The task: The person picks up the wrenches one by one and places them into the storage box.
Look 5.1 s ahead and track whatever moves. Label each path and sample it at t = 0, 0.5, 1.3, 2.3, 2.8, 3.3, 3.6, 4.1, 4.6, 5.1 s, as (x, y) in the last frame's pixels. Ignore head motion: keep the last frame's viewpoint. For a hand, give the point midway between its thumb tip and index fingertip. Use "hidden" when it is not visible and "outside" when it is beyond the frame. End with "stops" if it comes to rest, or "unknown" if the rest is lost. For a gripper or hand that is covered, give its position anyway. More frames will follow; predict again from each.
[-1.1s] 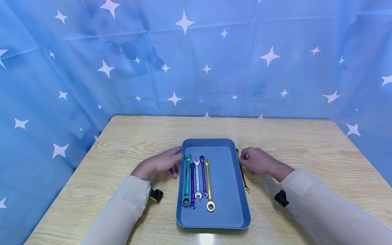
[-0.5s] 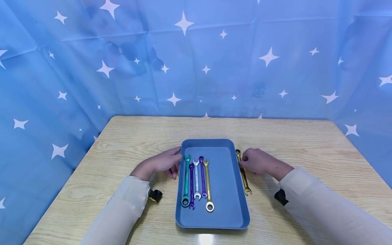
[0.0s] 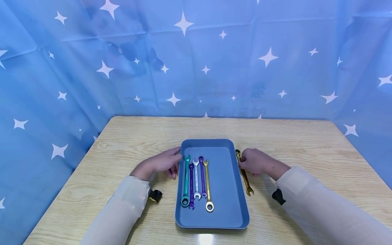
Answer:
long gold ratchet wrench: (244, 173) (244, 172) (248, 172) (248, 170) (243, 161) (232, 167) (226, 168) (218, 169) (214, 170) (213, 172)
right hand: (248, 166) (248, 165) (250, 164) (250, 163) (248, 154) (235, 159) (230, 161) (222, 163) (218, 169) (217, 172)

